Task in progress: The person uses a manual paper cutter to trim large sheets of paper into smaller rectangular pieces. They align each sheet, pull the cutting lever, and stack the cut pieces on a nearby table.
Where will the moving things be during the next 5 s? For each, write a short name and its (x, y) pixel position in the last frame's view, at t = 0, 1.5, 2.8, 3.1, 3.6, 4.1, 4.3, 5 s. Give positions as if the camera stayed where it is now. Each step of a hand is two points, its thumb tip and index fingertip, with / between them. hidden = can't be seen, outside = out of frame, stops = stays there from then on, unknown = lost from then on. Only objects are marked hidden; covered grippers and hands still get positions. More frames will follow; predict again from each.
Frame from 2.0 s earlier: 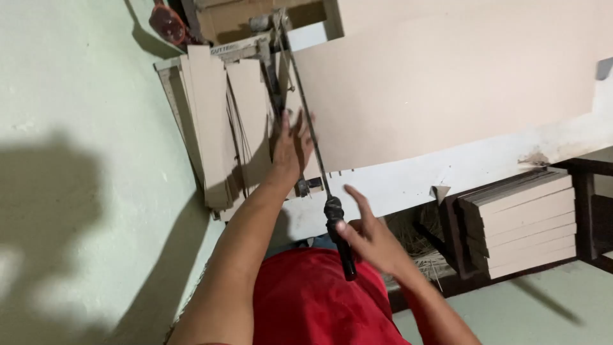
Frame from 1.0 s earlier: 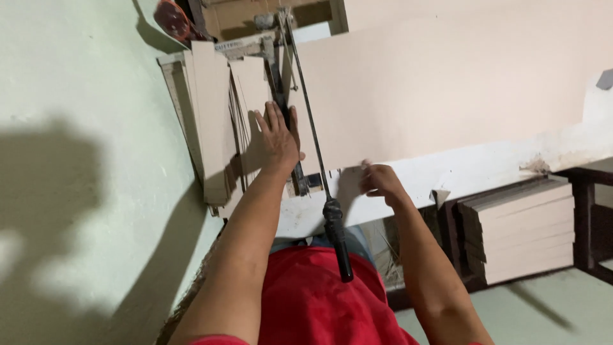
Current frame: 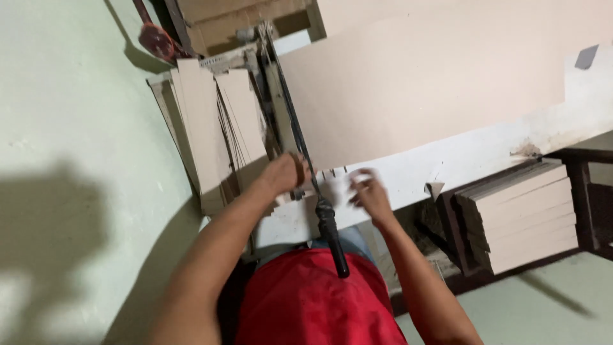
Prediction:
paper cutter lever with black handle: (316, 187) (316, 187) (316, 187) (316, 187) (316, 187) (316, 187) (316, 187) (313, 174)
large beige paper sheet: (423, 81) (404, 90) (421, 82) (412, 98) (400, 106) (395, 91) (393, 90) (398, 84)
long beige paper strip: (284, 125) (245, 127) hidden hidden hidden hidden hidden hidden
long beige paper strip: hidden hidden (250, 134) (238, 122) stops
left hand: (300, 179)/(302, 170) (296, 161)/(280, 121) (276, 180)/(275, 189) (288, 160)/(285, 147) (299, 157)/(284, 119) (294, 159)/(279, 116) (296, 160)/(282, 114) (295, 165)/(281, 120)
right hand: (351, 179)/(359, 172) (363, 161)/(360, 166) (393, 148)/(393, 159) (373, 163)/(371, 172) (371, 168)/(368, 175) (370, 158)/(367, 170) (362, 157)/(358, 171) (320, 226)/(325, 196)

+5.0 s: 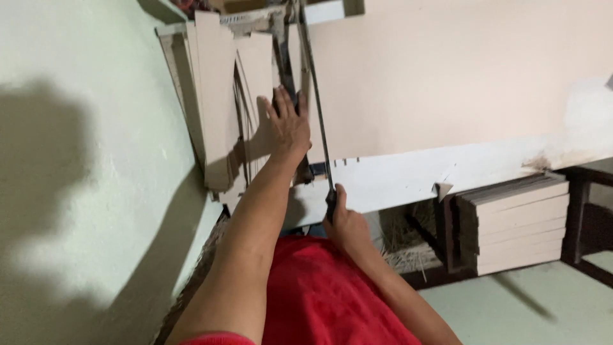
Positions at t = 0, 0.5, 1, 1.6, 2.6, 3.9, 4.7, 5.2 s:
paper cutter lever with black handle: (327, 163) (321, 158) (333, 179) (333, 179) (333, 179) (320, 154) (330, 179) (330, 179)
large beige paper sheet: (441, 81) (441, 81) (446, 85) (421, 87) (426, 85) (426, 85) (424, 98) (403, 88)
long beige paper strip: (303, 88) (303, 88) (278, 118) (258, 101) (258, 101) hidden hidden hidden
long beige paper strip: hidden hidden hidden hidden (301, 107) (255, 96) hidden hidden
long beige paper strip: hidden hidden hidden hidden hidden (303, 98) (261, 114) (253, 99)
left hand: (305, 151)/(298, 100) (305, 148)/(297, 96) (297, 171)/(296, 174) (312, 145)/(298, 97) (299, 136)/(310, 136) (304, 147)/(298, 97) (283, 168)/(285, 155) (305, 148)/(293, 104)
right hand: (328, 219)/(336, 188) (325, 212)/(337, 185) (404, 148)/(398, 158) (371, 153)/(368, 166) (380, 168)/(383, 167) (324, 210)/(331, 180) (400, 159)/(398, 168) (367, 160)/(363, 172)

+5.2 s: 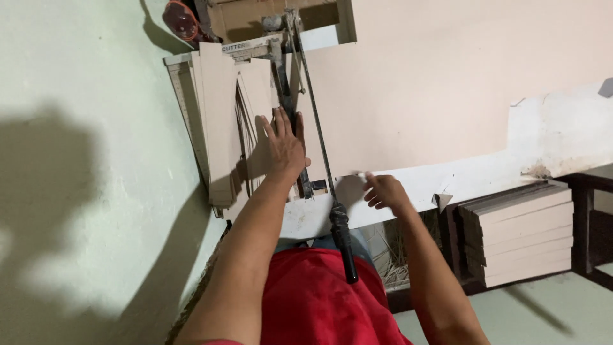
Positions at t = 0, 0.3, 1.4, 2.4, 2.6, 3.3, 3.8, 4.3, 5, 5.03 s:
paper cutter lever with black handle: (332, 191) (324, 179) (329, 188) (322, 165) (324, 168) (329, 193) stops
large beige paper sheet: (400, 102) (400, 102) (412, 109) (402, 107) (402, 107) (402, 107) (385, 118) (392, 104) stops
long beige paper strip: hidden hidden (269, 135) (258, 116) (258, 116) (258, 116) hidden hidden hidden hidden
long beige paper strip: hidden hidden hidden (304, 118) (304, 118) (296, 137) (263, 129) (258, 118) stops
left hand: (307, 162)/(295, 120) (309, 158)/(292, 119) (291, 185)/(288, 191) (308, 161)/(298, 113) (307, 162)/(298, 114) (306, 178)/(297, 183) (282, 180)/(288, 173) (304, 157)/(295, 115) (311, 149)/(316, 128) (304, 150)/(312, 134)
right hand: (367, 172)/(365, 184) (313, 245)/(337, 202) (400, 161)/(391, 175) (329, 228)/(338, 197) (329, 228)/(337, 198) (387, 173)/(396, 177) (379, 175)/(379, 181) (338, 200)/(346, 187) (349, 222)/(350, 194) (356, 211)/(354, 192)

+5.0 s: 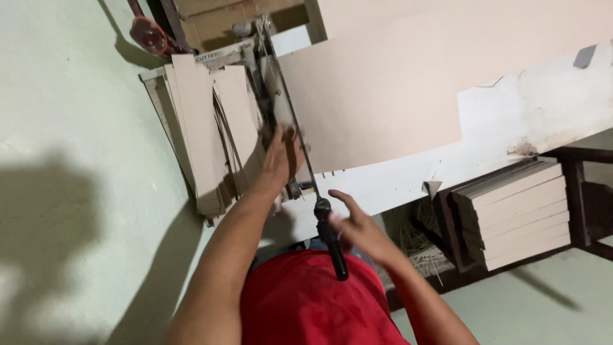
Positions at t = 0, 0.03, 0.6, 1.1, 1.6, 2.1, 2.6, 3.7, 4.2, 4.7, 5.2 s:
paper cutter lever with black handle: (315, 187) (315, 187) (315, 187) (315, 187) (315, 187) (315, 187) (315, 187) (310, 173) (316, 186) stops
large beige paper sheet: (371, 94) (371, 94) (455, 97) (443, 98) (428, 93) (364, 105) (357, 93) (364, 96) (364, 96) (364, 107) (351, 101)
long beige paper strip: (283, 115) (284, 116) (247, 131) (245, 124) (236, 125) (238, 122) (238, 122) (238, 122) (238, 122) hidden hidden
short beige paper strip: hidden hidden hidden hidden hidden hidden hidden (280, 112) (285, 120) (238, 145) (236, 136)
left hand: (295, 148)/(298, 127) (289, 149)/(295, 133) (262, 176)/(267, 149) (267, 156)/(231, 134) (261, 161)/(235, 133) (281, 162)/(269, 135) (291, 157)/(276, 114) (292, 155)/(277, 114) (299, 158)/(295, 136) (266, 174)/(268, 166) (292, 160)/(276, 120)
right hand: (333, 215)/(334, 188) (340, 203)/(339, 186) (500, 156)/(501, 170) (502, 52)/(515, 32) (414, 147)/(405, 160) (351, 169)/(353, 174) (342, 159)/(343, 171) (318, 223)/(323, 195) (321, 225)/(328, 193) (380, 160)/(383, 169) (348, 166)/(346, 177)

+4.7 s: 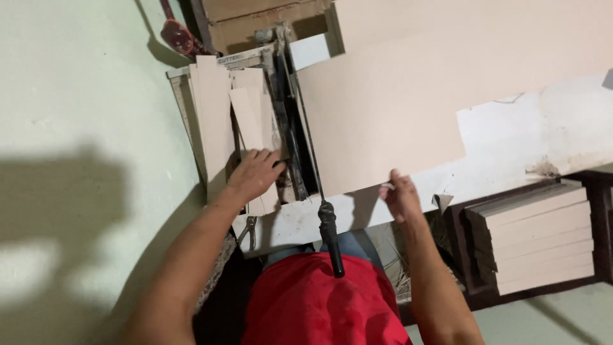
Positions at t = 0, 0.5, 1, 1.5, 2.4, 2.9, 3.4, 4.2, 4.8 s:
paper cutter lever with black handle: (321, 191) (321, 191) (318, 169) (325, 190) (325, 189) (322, 169) (324, 189) (324, 189) (322, 176)
large beige paper sheet: (378, 115) (363, 107) (363, 107) (363, 107) (363, 107) (363, 107) (363, 107) (349, 109) (344, 107)
short beige paper strip: hidden hidden (299, 121) (285, 135) (249, 127) (249, 127) (249, 127) hidden hidden
short beige paper strip: hidden hidden hidden hidden hidden (301, 121) (298, 128) (252, 129) (252, 129)
left hand: (277, 173)/(280, 167) (303, 163)/(291, 123) (304, 165)/(293, 119) (300, 177)/(293, 183) (304, 160)/(292, 122) (305, 163)/(293, 117) (309, 150)/(314, 150) (304, 161)/(292, 117) (303, 161)/(294, 119)
right hand: (392, 170)/(394, 178) (357, 173)/(355, 184) (326, 225)/(332, 196) (383, 166)/(392, 172) (324, 202)/(336, 184) (326, 221)/(333, 197) (350, 192)/(351, 190) (353, 165)/(352, 180) (325, 225)/(331, 201)

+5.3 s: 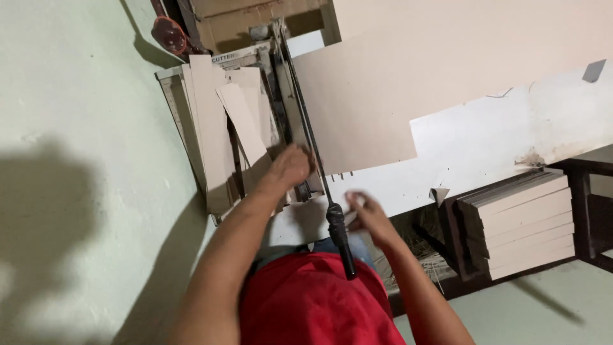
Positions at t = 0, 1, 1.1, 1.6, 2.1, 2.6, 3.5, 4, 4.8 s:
paper cutter lever with black handle: (328, 192) (328, 189) (321, 178) (319, 166) (325, 189) (325, 189) (322, 175) (327, 188) (327, 188)
large beige paper sheet: (353, 105) (353, 105) (353, 105) (353, 105) (353, 105) (333, 113) (338, 106) (332, 107) (320, 109)
short beige paper strip: (295, 125) (247, 126) (247, 126) (247, 126) (247, 126) hidden hidden hidden hidden
short beige paper strip: hidden hidden hidden (299, 119) (285, 136) (251, 127) (252, 123) hidden hidden
short beige paper strip: hidden hidden hidden hidden hidden hidden (296, 113) (263, 131) (255, 127)
left hand: (297, 147)/(302, 140) (301, 157)/(288, 123) (302, 159)/(289, 115) (301, 160)/(288, 115) (287, 169)/(287, 169) (295, 152)/(290, 128) (303, 159)/(293, 114) (289, 175)/(286, 187) (305, 161)/(286, 116)
right hand: (351, 191)/(353, 191) (330, 205)/(341, 186) (319, 233)/(334, 197) (330, 218)/(332, 193) (360, 172)/(368, 171) (357, 167)/(357, 172) (323, 225)/(333, 197) (368, 155)/(379, 135) (353, 165)/(364, 145)

